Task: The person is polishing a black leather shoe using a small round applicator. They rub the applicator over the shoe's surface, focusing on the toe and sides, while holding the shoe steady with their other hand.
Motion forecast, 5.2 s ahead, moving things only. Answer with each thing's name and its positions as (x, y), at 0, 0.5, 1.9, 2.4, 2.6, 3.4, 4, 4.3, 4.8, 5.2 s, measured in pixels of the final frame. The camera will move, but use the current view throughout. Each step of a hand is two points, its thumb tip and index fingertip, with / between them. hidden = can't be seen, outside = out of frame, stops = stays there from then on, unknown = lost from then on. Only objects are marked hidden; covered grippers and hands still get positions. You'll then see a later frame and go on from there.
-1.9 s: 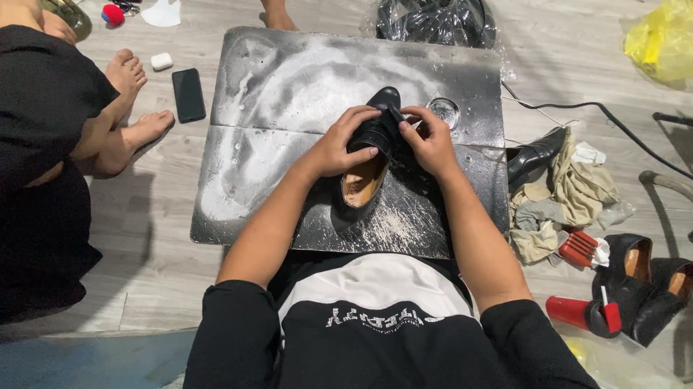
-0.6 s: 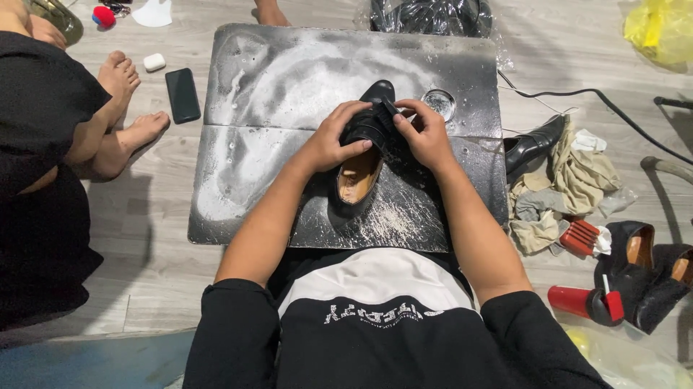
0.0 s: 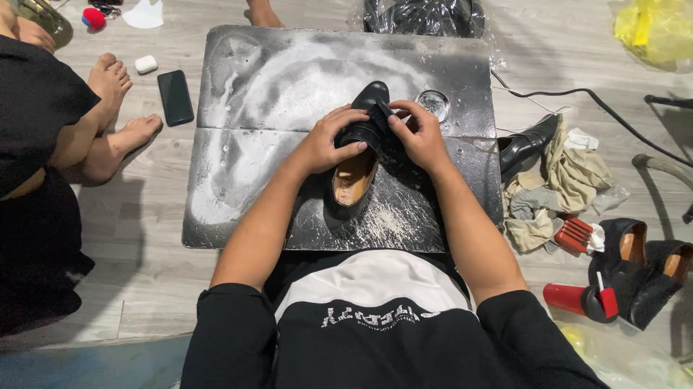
left hand: (365, 150)/(367, 119) (363, 150)/(365, 113) (364, 150)/(366, 113) (364, 149)/(367, 115) (363, 149)/(367, 117) (365, 148)/(369, 118) (364, 150)/(362, 103) stops

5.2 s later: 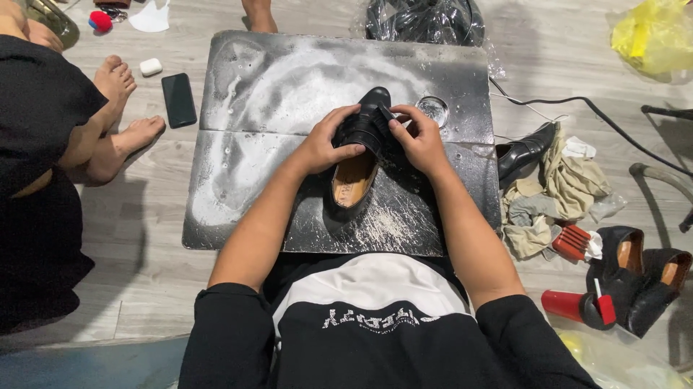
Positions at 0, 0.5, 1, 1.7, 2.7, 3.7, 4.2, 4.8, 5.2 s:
left hand: (366, 152)/(360, 107) (365, 152)/(360, 107) (365, 153)/(359, 107) (364, 154)/(359, 108) (365, 152)/(369, 116) (366, 152)/(370, 123) stops

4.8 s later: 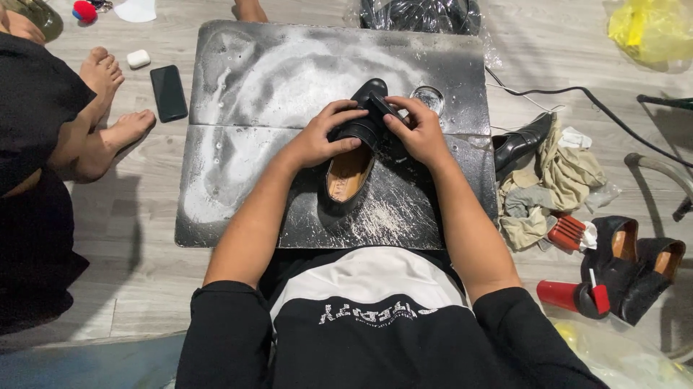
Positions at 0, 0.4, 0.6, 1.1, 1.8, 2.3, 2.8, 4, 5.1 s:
left hand: (361, 145)/(366, 112) (362, 144)/(366, 115) (361, 144)/(365, 115) (360, 144)/(364, 114) (361, 144)/(363, 105) (360, 144)/(364, 111) (360, 143)/(363, 111) (359, 145)/(358, 107) (354, 139)/(350, 96)

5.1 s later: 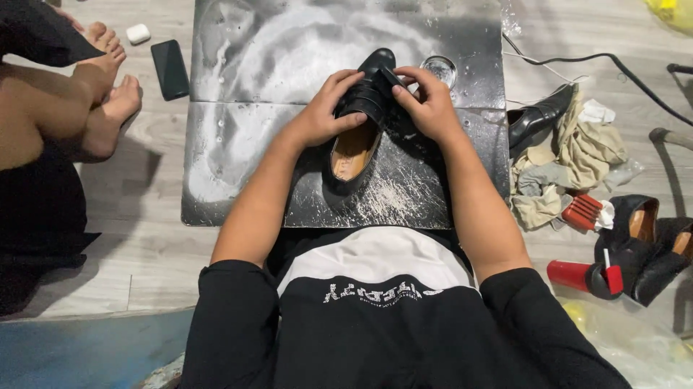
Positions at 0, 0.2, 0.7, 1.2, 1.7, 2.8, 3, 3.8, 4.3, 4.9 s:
left hand: (367, 120)/(363, 75) (366, 119)/(360, 71) (368, 119)/(359, 70) (369, 121)/(365, 74) (369, 120)/(366, 75) (370, 120)/(367, 76) (369, 125)/(366, 69) outside (302, 363)/(343, 313) (352, 65)/(348, 37)
right hand: (396, 92)/(395, 73) (394, 96)/(392, 72) (395, 101)/(397, 75) (391, 101)/(395, 72) (390, 109)/(393, 74) (397, 94)/(398, 67) stops

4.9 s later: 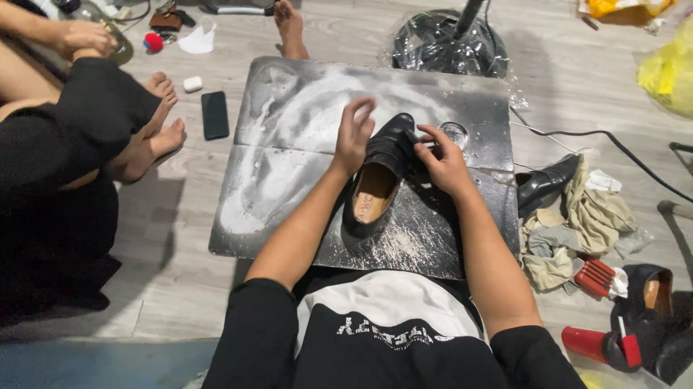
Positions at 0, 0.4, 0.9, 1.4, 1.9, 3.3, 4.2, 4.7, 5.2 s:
black leather shoe: (381, 166) (385, 168) (385, 169) (384, 175) (414, 140) (416, 154) (418, 138) stops
black oval polish applicator: (413, 139) (411, 134) (409, 134) (381, 123) (382, 127) (414, 110) (417, 166) (406, 157) (407, 158)
left hand: (377, 121)/(374, 98) (394, 137)/(388, 113) (398, 138)/(397, 127) (374, 120)/(370, 121) (389, 145)/(389, 101) (423, 125)/(424, 92) (431, 207)/(441, 173) (428, 181)/(423, 131) (428, 182)/(423, 134)
right hand: (413, 148)/(417, 127) (415, 146)/(419, 129) (410, 151)/(416, 136) (382, 186)/(404, 123) (433, 146)/(431, 119) (438, 145)/(436, 115) stops

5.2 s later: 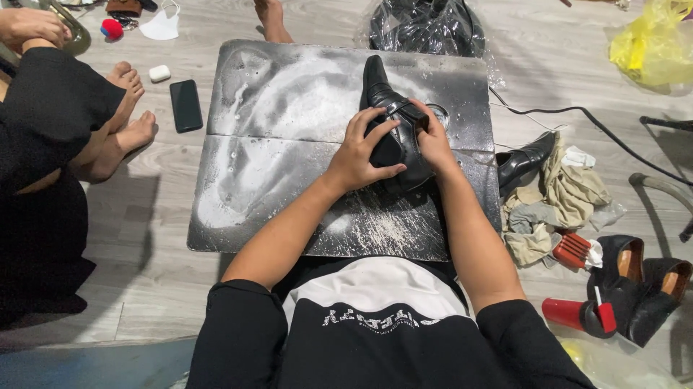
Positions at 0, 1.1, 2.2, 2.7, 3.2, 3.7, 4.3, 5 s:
black oval polish applicator: (384, 145) (380, 144) (384, 141) (392, 140) (386, 143) (382, 152) (378, 144) (367, 135)
left hand: (407, 169)/(400, 120) (402, 159)/(396, 124) (409, 180)/(399, 120) (405, 168)/(410, 129) (408, 171)/(408, 138) (404, 171)/(403, 150) (398, 151)/(399, 132) (393, 151)/(374, 117)

